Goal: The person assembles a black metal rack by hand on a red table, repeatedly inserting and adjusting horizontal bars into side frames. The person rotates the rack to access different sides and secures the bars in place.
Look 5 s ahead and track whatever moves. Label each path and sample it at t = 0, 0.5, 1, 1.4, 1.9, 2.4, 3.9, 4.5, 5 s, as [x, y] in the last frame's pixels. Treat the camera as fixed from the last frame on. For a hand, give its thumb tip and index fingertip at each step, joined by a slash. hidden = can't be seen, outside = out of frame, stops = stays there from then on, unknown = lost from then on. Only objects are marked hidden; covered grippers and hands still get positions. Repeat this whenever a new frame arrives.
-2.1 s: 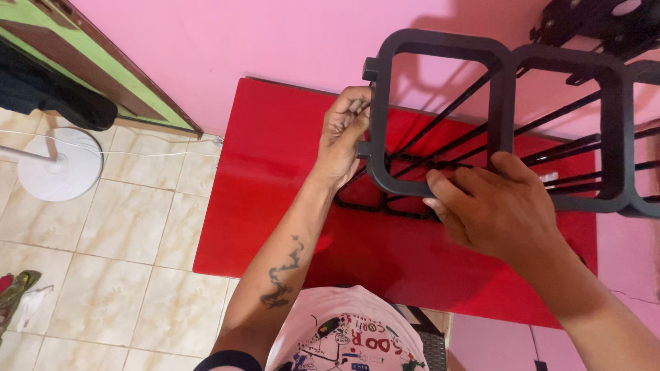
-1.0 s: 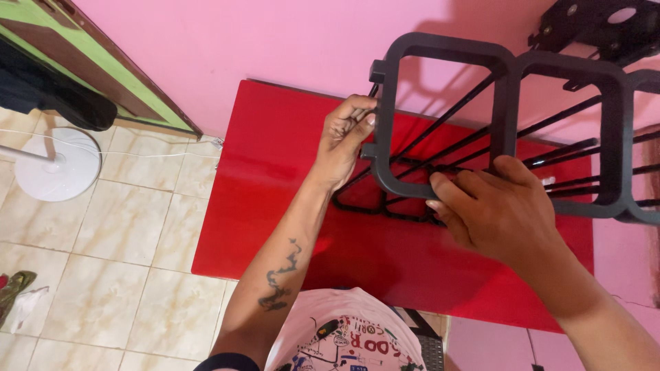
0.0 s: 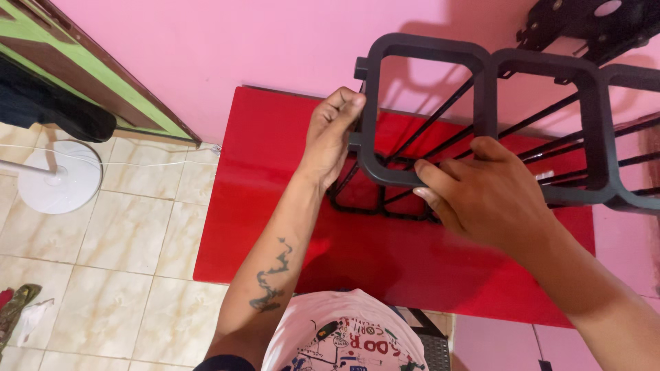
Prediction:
black metal shoe rack: [498, 141] [504, 143] [505, 140] [505, 139] [507, 142] [508, 155] [510, 164] [642, 217] [528, 157]
left hand: [359, 99]/[364, 109] [371, 78]/[385, 49] [372, 71]/[381, 59] [342, 63]/[368, 69] [379, 50]/[379, 77] [380, 60]/[387, 53] [412, 71]/[406, 49] [633, 231]/outside outside
right hand: [425, 195]/[422, 169] [430, 195]/[429, 169] [432, 196]/[430, 170] [432, 196]/[430, 169] [433, 199]/[432, 174] [429, 196]/[439, 183] [397, 198]/[418, 158] outside [628, 195]/[627, 181]

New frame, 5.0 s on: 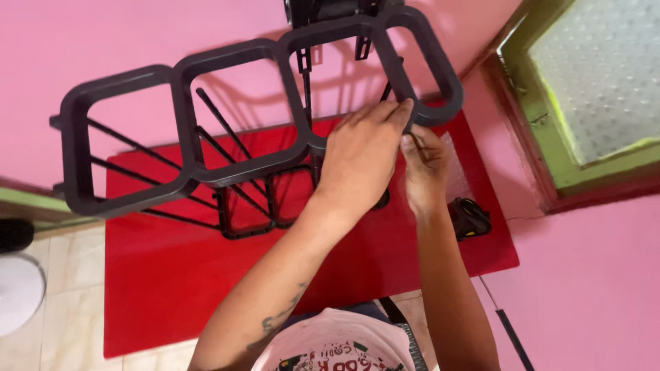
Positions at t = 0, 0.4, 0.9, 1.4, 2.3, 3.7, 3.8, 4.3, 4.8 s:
black metal shoe rack: [284, 144] [285, 141] [294, 137] [296, 132] [298, 128] [295, 129] [295, 128] [294, 134] [292, 136]
left hand: [390, 138]/[406, 101] [398, 141]/[406, 109] [400, 140]/[399, 116] [399, 143]/[401, 117] [401, 140]/[409, 100] [406, 128]/[404, 113] [406, 129]/[404, 114] [404, 133]/[404, 117] [402, 130]/[407, 100]
right hand: [405, 138]/[401, 126] [397, 136]/[397, 124] [403, 136]/[403, 124] [397, 138]/[394, 120] [402, 139]/[399, 126] [390, 124]/[384, 109] [389, 124]/[383, 107] [385, 118]/[378, 105] [386, 119]/[382, 112]

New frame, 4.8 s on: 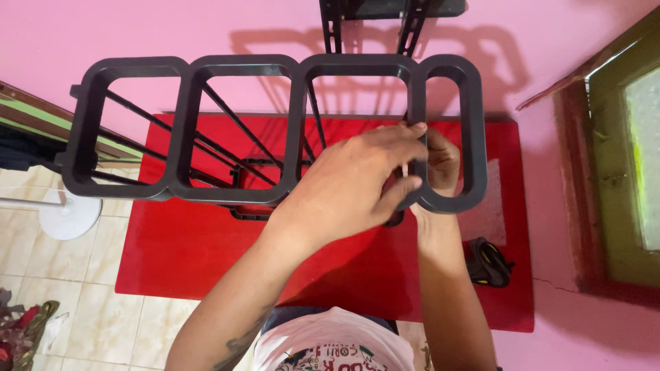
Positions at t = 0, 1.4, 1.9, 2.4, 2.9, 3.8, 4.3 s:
black metal shoe rack: [292, 151] [285, 155] [283, 157] [279, 158] stops
left hand: [414, 181]/[429, 146] [421, 183]/[416, 117] [420, 188]/[412, 91] [411, 194]/[429, 95] [414, 200]/[423, 108] [410, 200]/[421, 112] [411, 203]/[420, 116]
right hand: [409, 149]/[407, 138] [444, 134]/[435, 118] [431, 102]/[430, 91] [433, 116]/[433, 88] [425, 112]/[426, 97] [428, 143]/[418, 119] [411, 145]/[409, 138]

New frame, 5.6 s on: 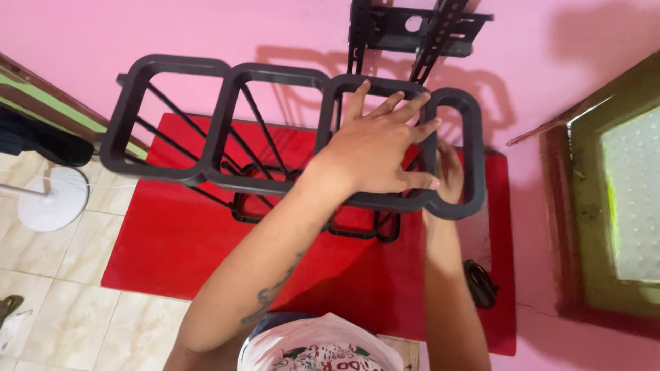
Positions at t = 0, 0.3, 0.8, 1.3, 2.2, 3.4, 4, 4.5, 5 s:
black metal shoe rack: [304, 160] [304, 154] [311, 164] [340, 164] [366, 162] [302, 182] [247, 207] [239, 204] [223, 206]
left hand: [433, 189]/[438, 118] [413, 185]/[402, 150] [329, 201]/[343, 166] [350, 200]/[378, 177] [334, 181]/[356, 159] [187, 220]/[176, 194] [175, 237]/[154, 215] [109, 231]/[72, 202] [105, 208]/[80, 185]
right hand: [435, 166]/[442, 144] [389, 237]/[384, 238] [351, 226]/[351, 232] [363, 221]/[370, 238] [416, 233]/[427, 235] [429, 238]/[444, 236] [386, 247]/[426, 268] [182, 225]/[190, 199] [162, 201]/[162, 190]

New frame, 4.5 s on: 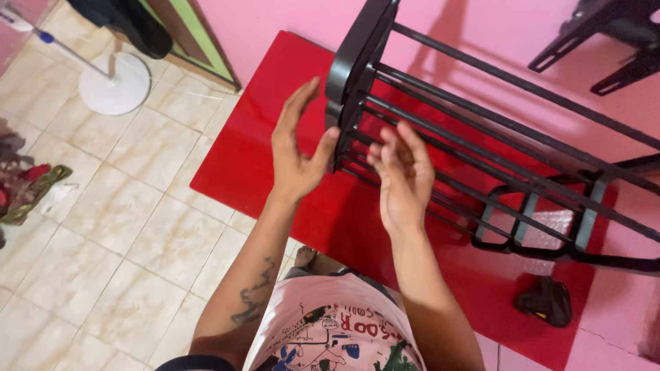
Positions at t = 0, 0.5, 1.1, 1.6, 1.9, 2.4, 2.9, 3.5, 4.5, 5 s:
black metal shoe rack: [474, 149] [462, 145] [464, 149] [478, 144] [492, 143] [527, 141] [536, 159] [545, 153] [522, 153] [509, 149]
left hand: [335, 130]/[313, 84] [340, 104]/[331, 68] [344, 106]/[337, 72] [358, 118]/[340, 72] [366, 111]/[345, 64] [454, 191]/[461, 182] outside outside [395, 108]/[365, 76] [394, 115]/[369, 85]
right hand: [390, 151]/[402, 127] [382, 118]/[388, 106] [387, 110]/[389, 104] [388, 107]/[389, 99] [394, 109]/[397, 92] [557, 239]/[561, 249] outside outside outside outside

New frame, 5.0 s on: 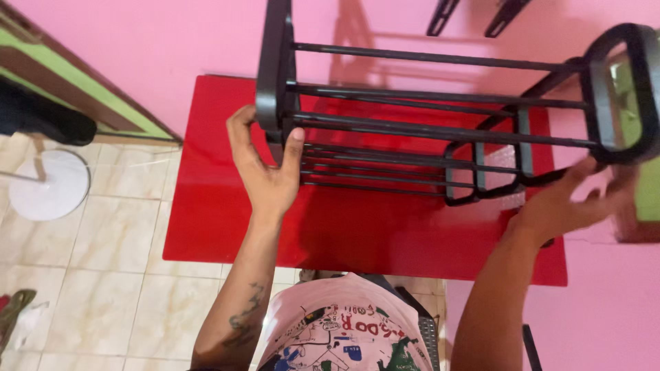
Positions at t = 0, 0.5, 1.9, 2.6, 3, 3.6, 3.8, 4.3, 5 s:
black metal shoe rack: [412, 124] [412, 129] [415, 123] [411, 126] [411, 121] [416, 123] [414, 131] [428, 125] [424, 123]
left hand: [299, 130]/[264, 112] [252, 90]/[266, 86] [276, 78]/[283, 79] [282, 78]/[296, 78] [281, 80]/[297, 86] [279, 80]/[290, 72] [272, 80]/[280, 63] [301, 65]/[296, 22] [302, 66]/[301, 30]
right hand: [594, 161]/[619, 165] [344, 129]/[345, 112] [327, 82]/[330, 75] [315, 91]/[317, 84] [315, 89]/[313, 80] [320, 106]/[332, 76] [368, 148]/[372, 130] [359, 70]/[362, 49] [343, 52]/[346, 42]

